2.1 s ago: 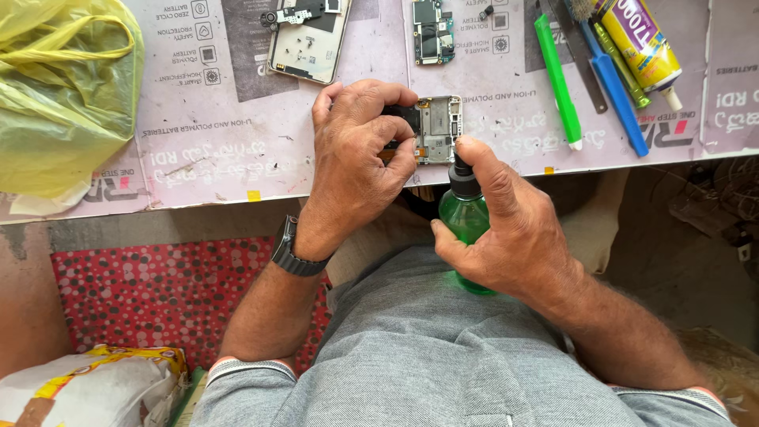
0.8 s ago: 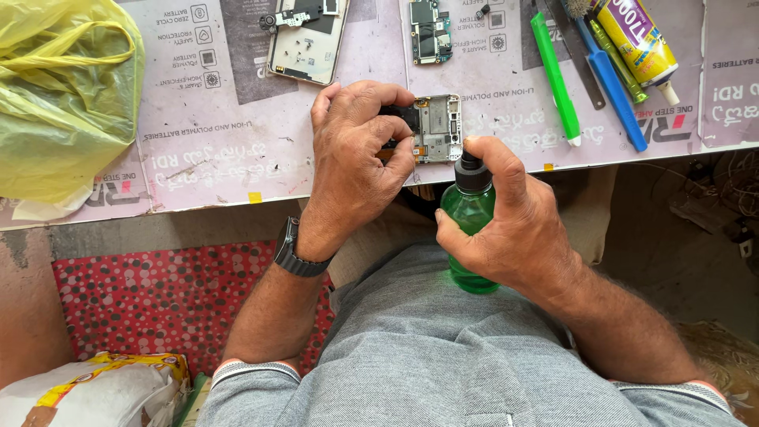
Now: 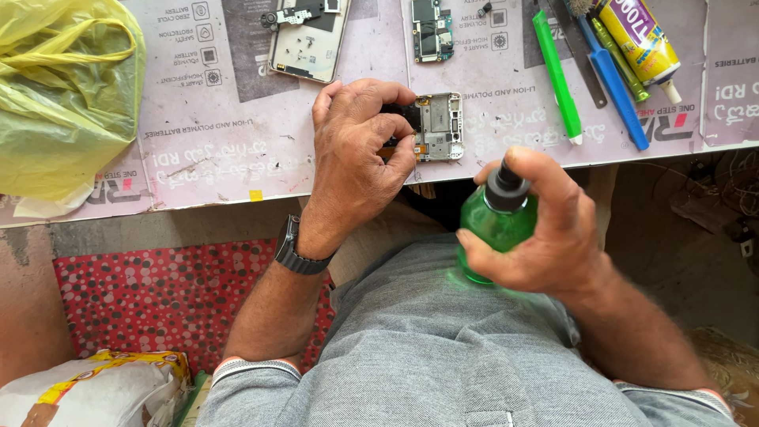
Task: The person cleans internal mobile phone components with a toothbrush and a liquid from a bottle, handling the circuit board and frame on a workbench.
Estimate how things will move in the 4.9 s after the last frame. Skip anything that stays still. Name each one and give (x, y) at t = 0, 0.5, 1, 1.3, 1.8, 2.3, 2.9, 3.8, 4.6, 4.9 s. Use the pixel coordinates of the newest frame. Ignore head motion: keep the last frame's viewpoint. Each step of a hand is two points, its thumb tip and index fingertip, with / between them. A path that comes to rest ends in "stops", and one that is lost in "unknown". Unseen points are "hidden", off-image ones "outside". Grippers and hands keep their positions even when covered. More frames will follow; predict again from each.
green spray bottle: (496, 222) (640, 46) (532, 36) stops
blue toothbrush: (608, 74) (604, 69) (600, 65) (599, 63) (709, 91) (464, 190) (472, 166) (465, 189) stops
right hand: (461, 231)/(519, 156) (563, 82)/outside (548, 37)/outside (623, 88)/(635, 77) (701, 143)/(702, 122) (471, 221)/(472, 182) (500, 196)/(480, 167) (479, 218)/(479, 187) stops

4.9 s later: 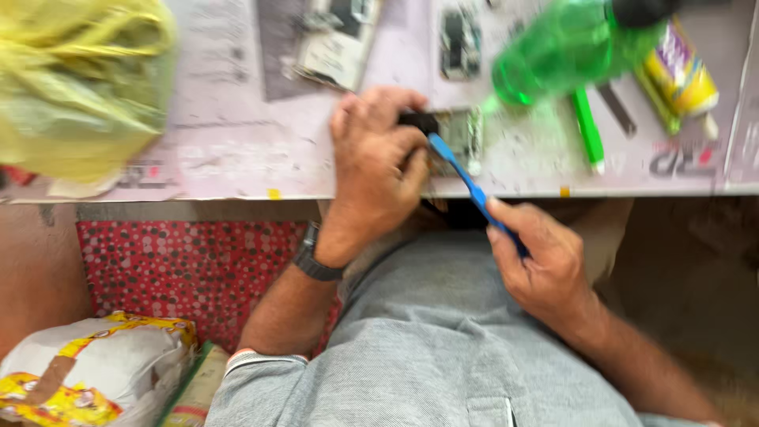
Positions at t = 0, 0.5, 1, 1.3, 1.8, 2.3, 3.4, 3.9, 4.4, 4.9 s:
blue toothbrush: (479, 197) (481, 188) (487, 189) (484, 195) (484, 198) (487, 194) (526, 194) (532, 188) (533, 185) (539, 173)
left hand: (424, 153)/(420, 150) (422, 152)/(420, 154) (426, 149)/(425, 153) (427, 153)/(425, 154) (425, 153)/(424, 155) (426, 157)/(424, 160) (433, 158)/(431, 153) (447, 157)/(439, 144) (433, 149)/(434, 147) (444, 149)/(433, 146)
right hand: (492, 229)/(494, 201) (489, 218)/(494, 196) (497, 216)/(502, 198) (492, 222)/(498, 203) (493, 222)/(499, 204) (496, 219)/(501, 202) (528, 219)/(543, 204) (533, 216)/(553, 199) (550, 200)/(557, 183) (551, 193)/(563, 175)

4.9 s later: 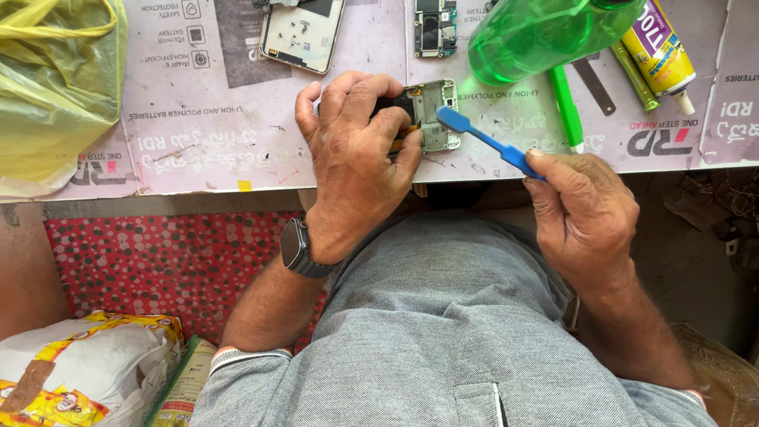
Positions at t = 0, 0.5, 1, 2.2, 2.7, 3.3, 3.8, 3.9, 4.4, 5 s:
blue toothbrush: (512, 155) (512, 154) (510, 143) (392, 131) (404, 122) (476, 170) (475, 160) (468, 164) (473, 162) (477, 166)
phone frame with orange flex cables: (409, 117) (411, 120) (404, 117) (388, 145) (396, 140) stops
left hand: (415, 134)/(403, 131) (404, 127)/(405, 118) (403, 135)/(398, 122) (398, 153)/(386, 110) (395, 137)/(383, 105) (398, 136)/(386, 95) (398, 135)/(379, 87) (397, 138)/(382, 87) (394, 142)/(381, 102) (396, 138)/(376, 85)
right hand: (525, 175)/(537, 157) (523, 173)/(536, 151) (527, 158)/(536, 139) (410, 139)/(400, 88) (416, 139)/(418, 89) (487, 193)/(491, 164) (485, 178)/(485, 156) (483, 183)/(482, 164) (484, 178)/(486, 160) (488, 178)/(489, 161)

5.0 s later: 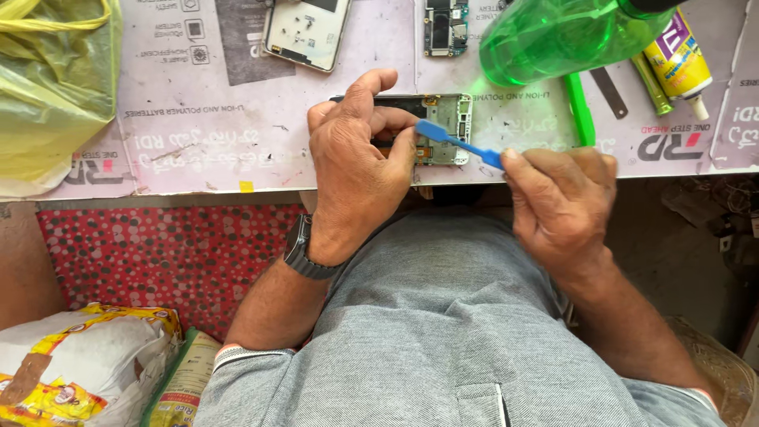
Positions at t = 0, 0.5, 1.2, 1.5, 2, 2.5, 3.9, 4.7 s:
blue toothbrush: (491, 158) (488, 156) (501, 149) (491, 153) (493, 154) (489, 153) (525, 163) (507, 159)
phone frame with orange flex cables: (410, 128) (410, 129) (411, 126) (411, 127) (412, 126) (410, 124) (398, 122) (402, 114)
left hand: (408, 127)/(390, 72) (408, 127)/(392, 73) (409, 126)/(393, 80) (411, 129)/(404, 113) (411, 129)/(409, 121) (409, 130)/(407, 120) (403, 137)/(386, 86) (397, 139)/(384, 104)
right hand: (502, 170)/(504, 153) (498, 169)/(502, 155) (509, 165)/(511, 149) (504, 168)/(506, 154) (504, 165)/(506, 153) (500, 164)/(504, 152) (526, 171)/(540, 156) (518, 169)/(520, 155)

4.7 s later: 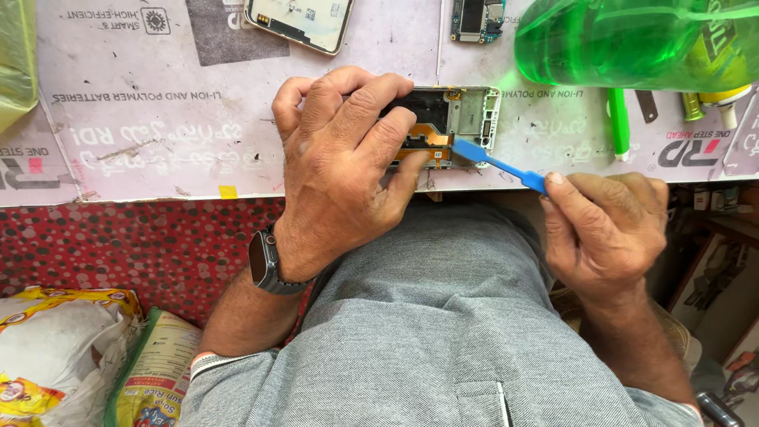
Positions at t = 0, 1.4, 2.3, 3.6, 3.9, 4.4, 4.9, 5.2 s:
blue toothbrush: (534, 180) (718, 225) outside (736, 124) (746, 144) (633, 228) (563, 236) (541, 222)
phone frame with orange flex cables: (421, 125) (411, 131) (455, 89) (455, 89) (455, 89) (455, 89) (441, 132) (444, 141)
left hand: (416, 156)/(407, 119) (457, 188)/(446, 166) unknown
right hand: (542, 190)/(551, 179) (677, 259)/(746, 233) (726, 158)/outside (652, 196)/(741, 129) (678, 212)/outside (635, 257)/(673, 246) (591, 251)/(590, 244) (586, 229)/(566, 226)

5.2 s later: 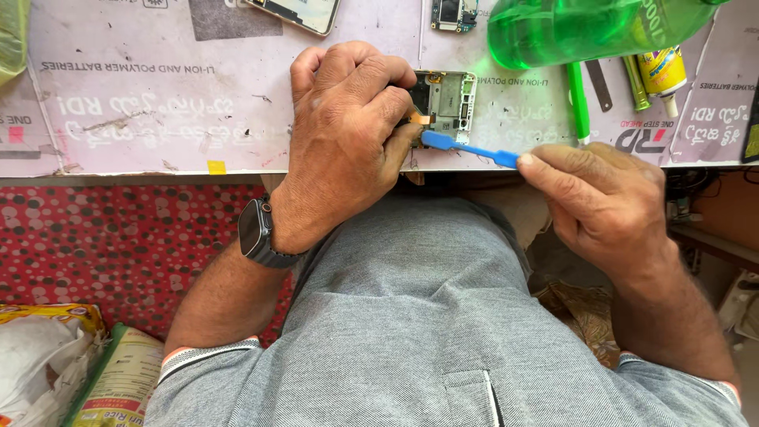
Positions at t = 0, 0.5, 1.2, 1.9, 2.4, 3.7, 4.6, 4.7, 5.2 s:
green spray bottle: (587, 26) (587, 26) (587, 26) (587, 26) outside hidden hidden hidden hidden
blue toothbrush: (506, 159) (514, 144) (518, 138) (514, 149) (729, 66) (718, 43) (519, 145) (513, 148) (507, 154)
right hand: (546, 165)/(528, 155) (555, 152)/(529, 143) (554, 149)/(528, 141) (551, 158)/(534, 144) (583, 88)/(669, 61) (638, 68)/(659, 23) (554, 145)/(537, 145) (552, 149)/(534, 146) (537, 156)/(527, 151)

